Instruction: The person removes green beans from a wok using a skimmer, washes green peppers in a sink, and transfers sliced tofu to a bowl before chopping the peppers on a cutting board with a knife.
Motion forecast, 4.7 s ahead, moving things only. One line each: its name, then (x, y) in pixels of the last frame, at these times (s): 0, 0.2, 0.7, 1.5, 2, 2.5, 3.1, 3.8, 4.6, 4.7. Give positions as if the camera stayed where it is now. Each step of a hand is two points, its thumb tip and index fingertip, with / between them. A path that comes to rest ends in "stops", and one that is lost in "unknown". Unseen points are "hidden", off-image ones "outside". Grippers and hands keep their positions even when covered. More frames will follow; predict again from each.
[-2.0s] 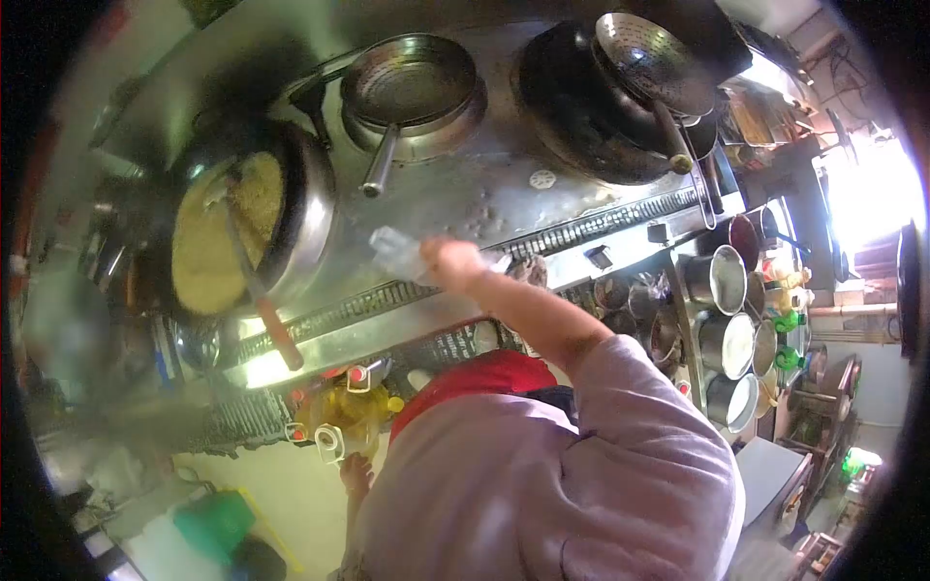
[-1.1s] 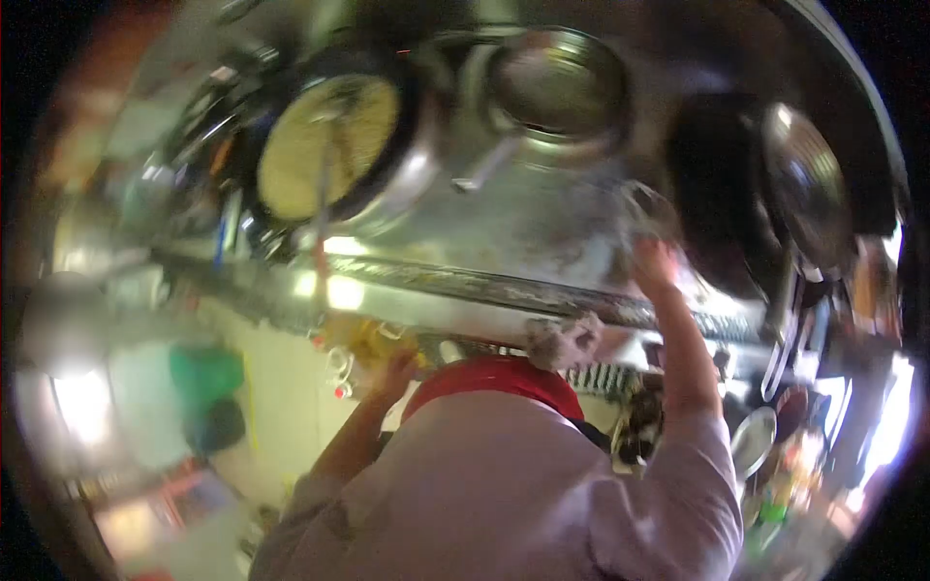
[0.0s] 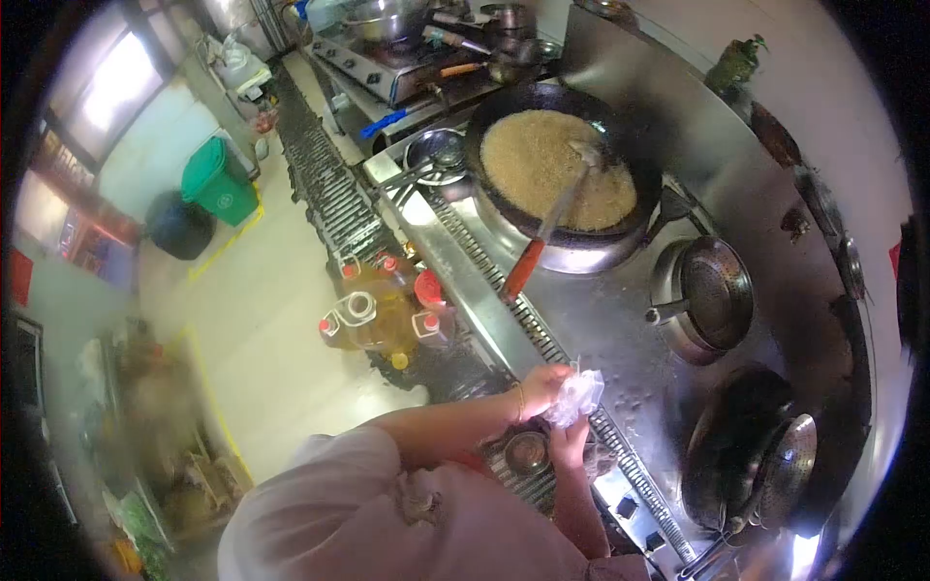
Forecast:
clear plastic bag: (577, 395) (526, 415) (232, 364) (156, 262) (179, 179) (207, 154) (182, 131) hidden hidden hidden
green trash bin lid: (203, 167) (203, 167) (203, 167) (203, 167) (203, 167) (206, 171) (175, 124) hidden hidden hidden
left hand: (573, 390)/(580, 382) (516, 402)/(526, 399) (214, 381)/(207, 372) (150, 263)/(148, 260) (163, 199)/(168, 198) (195, 205)/(199, 208) (156, 136)/(161, 138) (181, 241)/(183, 250) (282, 377)/(289, 383) (317, 407)/(325, 415)
right hand: (555, 417)/(560, 398) (515, 413)/(518, 401) (233, 360)/(234, 354) (142, 258)/(139, 255) (179, 178)/(178, 176) (222, 172)/(230, 169) (178, 143)/(189, 135) (172, 292)/(178, 297) (227, 460)/(223, 457) (249, 480)/(245, 477)

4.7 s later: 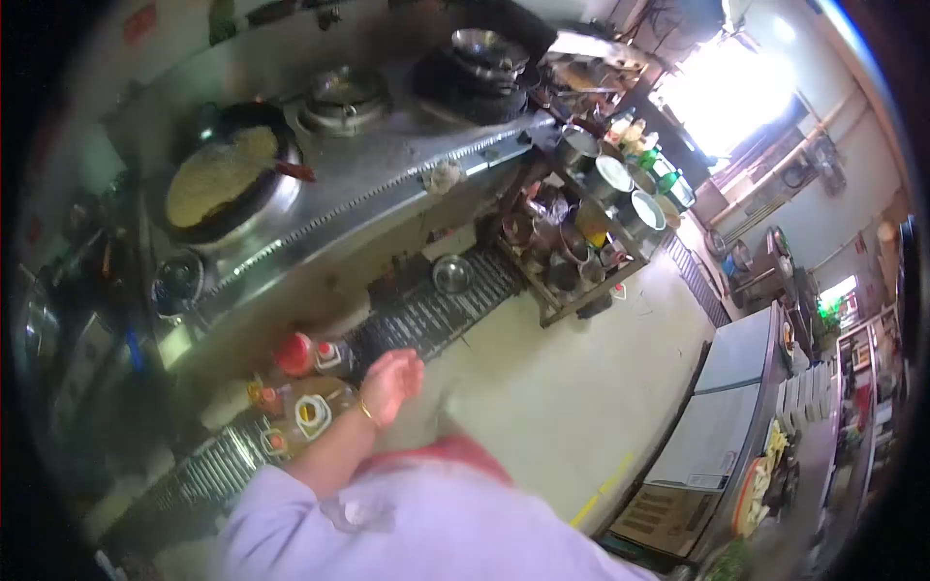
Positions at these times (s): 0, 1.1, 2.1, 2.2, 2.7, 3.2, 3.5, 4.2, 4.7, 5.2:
large perforated steel skimmer: (488, 51) (525, 6) (464, 31) (475, 7) outside (179, 369) (127, 373) (108, 263) (111, 259) (124, 267)
long steel ladle with red-brown handle: (266, 164) (266, 164) (266, 164) (266, 164) (266, 164) (266, 164) (266, 164) (274, 127) (316, 76) (295, 118)
left hand: (402, 358)/(409, 353) (384, 219)/(388, 218) (393, 260)/(396, 255) (399, 248)/(401, 244) (451, 107)/(430, 104) (312, 345)/(304, 352) (231, 362)/(224, 369) (206, 275)/(201, 285) (221, 271)/(212, 281) (237, 278)/(229, 291)
right hand: (536, 512)/(535, 518) (514, 59)/(498, 68) (527, 118)/(522, 109) (520, 116)/(515, 111) (462, 128)/(450, 128) (350, 119)/(343, 109) (357, 120)/(365, 113) (304, 132)/(293, 126) (380, 43)/(350, 48) (343, 102)/(318, 102)

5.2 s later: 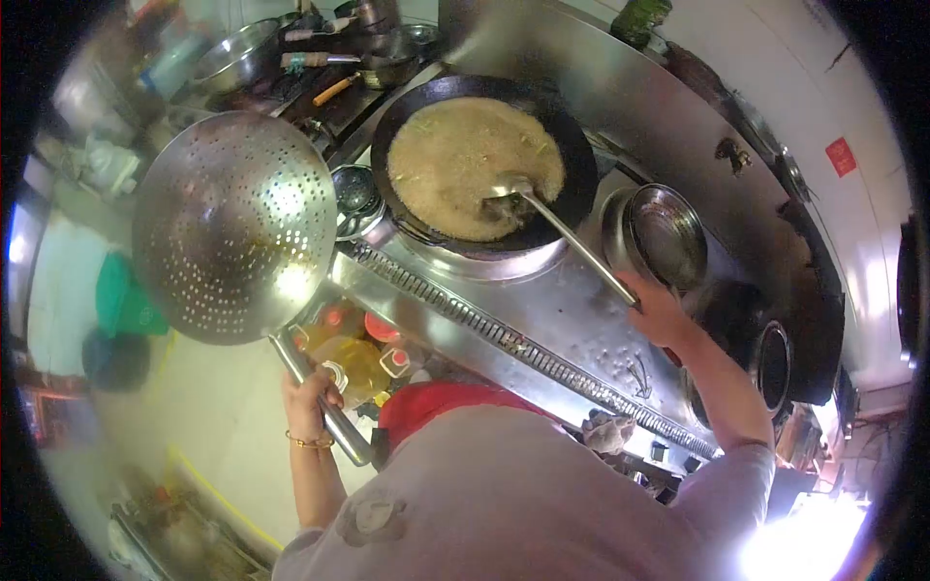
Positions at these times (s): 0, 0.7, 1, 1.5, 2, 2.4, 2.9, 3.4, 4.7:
large perforated steel skimmer: (235, 228) (221, 241) (210, 268) (228, 252) (280, 117) (433, 69) (431, 112) (439, 133) (485, 138)
long steel ladle with red-brown handle: (584, 253) (582, 181) (561, 230) (536, 244) (577, 248) (596, 303) (551, 269) (583, 226) (593, 188)
batch of green beans: hidden (437, 131) (437, 131) (441, 153) (448, 173) (450, 180) (450, 180) (473, 149) (486, 135)
left hand: (323, 371)/(312, 362) (307, 381)/(299, 370) (299, 398)/(292, 390) (302, 390)/(295, 382) (289, 279)/(283, 264) (356, 146)/(346, 137) (383, 187)/(377, 186) (437, 201)/(434, 202) (490, 220)/(486, 217)
right hand: (634, 308)/(620, 270) (589, 240)/(595, 209) (572, 260)/(567, 250) (552, 286)/(534, 262) (616, 344)/(616, 290) (667, 399)/(660, 339) (581, 333)/(581, 293) (574, 280)/(585, 253) (617, 282)/(624, 236)

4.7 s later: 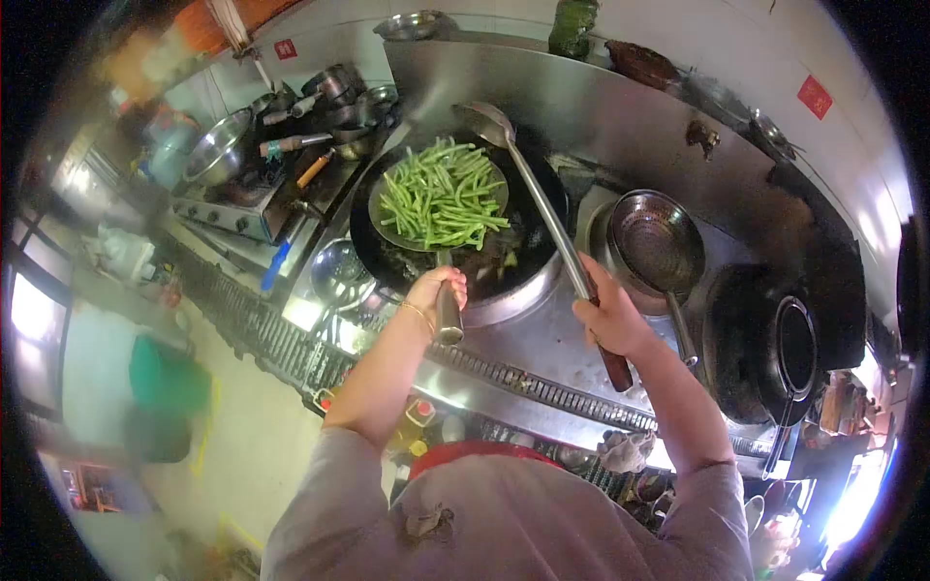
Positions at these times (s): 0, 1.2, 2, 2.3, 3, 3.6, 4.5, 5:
large perforated steel skimmer: (437, 199) (451, 203) (438, 189) (438, 182) (481, 147) (429, 140) (377, 130) (385, 132)
smaller dark perforated skimmer: (655, 243) (655, 243) (655, 243) (655, 243) (711, 241) (723, 271) (498, 200) (443, 216)
long steel ladle with red-brown handle: (549, 221) (564, 222) (673, 336) (631, 371) (583, 361) stops
batch of green beans: (440, 195) (452, 202) (436, 187) (438, 180) (475, 143) (430, 137) (386, 129) (393, 129)
left hand: (458, 275)/(455, 272) (436, 308)/(444, 296) (402, 273)/(418, 268) (390, 281)/(416, 271) (419, 273)/(446, 257) (369, 272)/(401, 255) (328, 253)/(356, 238) (333, 249)/(361, 238)
right hand: (581, 312)/(583, 264) (604, 310)/(600, 261) (632, 423)/(637, 397) (610, 438)/(604, 431) (709, 343)/(717, 322) (709, 405)/(734, 373) (497, 277)/(503, 272) (443, 281)/(446, 285)

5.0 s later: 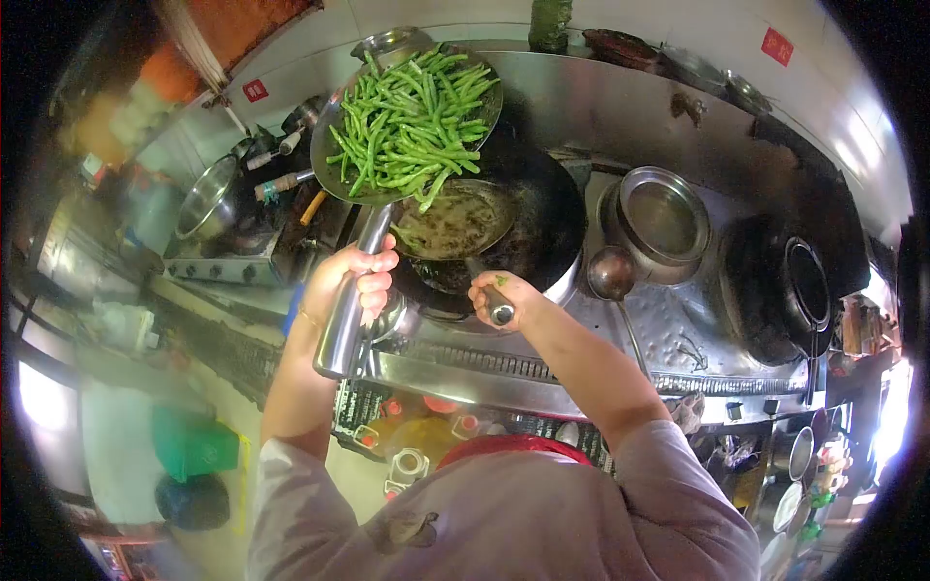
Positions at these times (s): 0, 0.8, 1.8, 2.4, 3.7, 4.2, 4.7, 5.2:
large perforated steel skimmer: (407, 125) (400, 124) (415, 114) (417, 97) (490, 70) (731, 106) (720, 145) (716, 123)
smaller dark perforated skimmer: (453, 219) (545, 142) (465, 217) (573, 115) (648, 71) (743, 297) (735, 297) (735, 297)
batch of green beans: (410, 125) (403, 123) (418, 114) (420, 97) (494, 71) (734, 108) (722, 144) (718, 122)
small metal faucet handle: (687, 106) (687, 106) (687, 106) (687, 106) (687, 106) (687, 106) (687, 106) (698, 45)
left hand: (368, 258)/(396, 241) (363, 253)/(391, 235) (372, 249)/(393, 231) (364, 239)/(383, 226) (425, 221)/(444, 212) (691, 183)/(692, 188) (703, 211)/(704, 225) (723, 247)/(718, 253)
right hand: (475, 280)/(479, 284) (598, 223)/(597, 220) (528, 286)/(527, 290) (640, 204)/(643, 196) (792, 226)/(743, 197) (802, 397)/(784, 381) (787, 148)/(784, 146) (704, 40)/(699, 39)

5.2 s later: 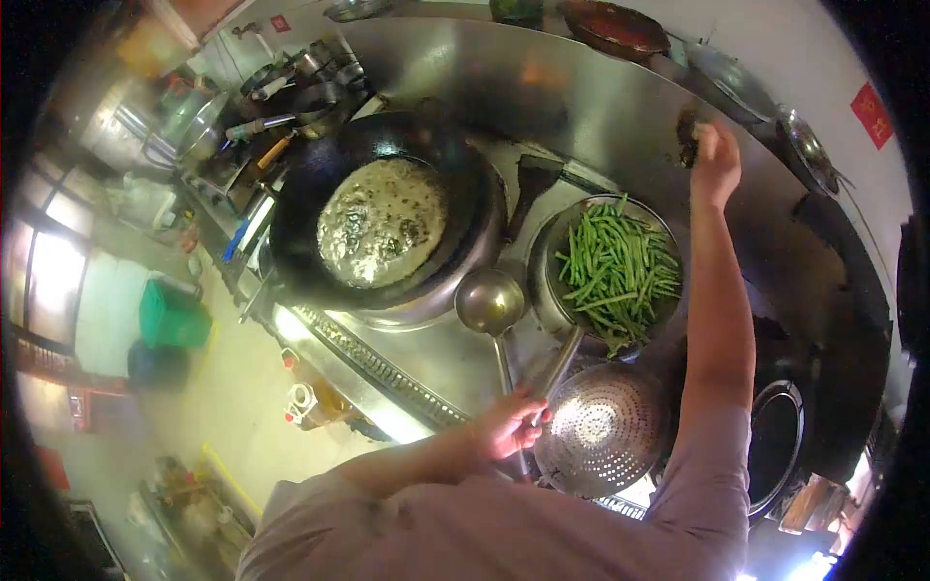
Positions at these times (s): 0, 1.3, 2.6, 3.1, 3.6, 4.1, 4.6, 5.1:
large perforated steel skimmer: (612, 272) (579, 347) hidden hidden hidden hidden hidden hidden
long steel ladle with red-brown handle: (504, 370) (499, 411) hidden hidden hidden hidden hidden hidden
batch of green beans: (616, 272) (581, 347) hidden hidden hidden hidden hidden hidden
small metal faucet handle: (693, 134) (689, 199) hidden hidden hidden hidden hidden hidden
left hand: (542, 402)/(542, 401) (384, 438)/(402, 442) outside outside outside unknown
right hand: (708, 128)/(706, 123) (489, 523)/(510, 522) outside outside outside outside unknown

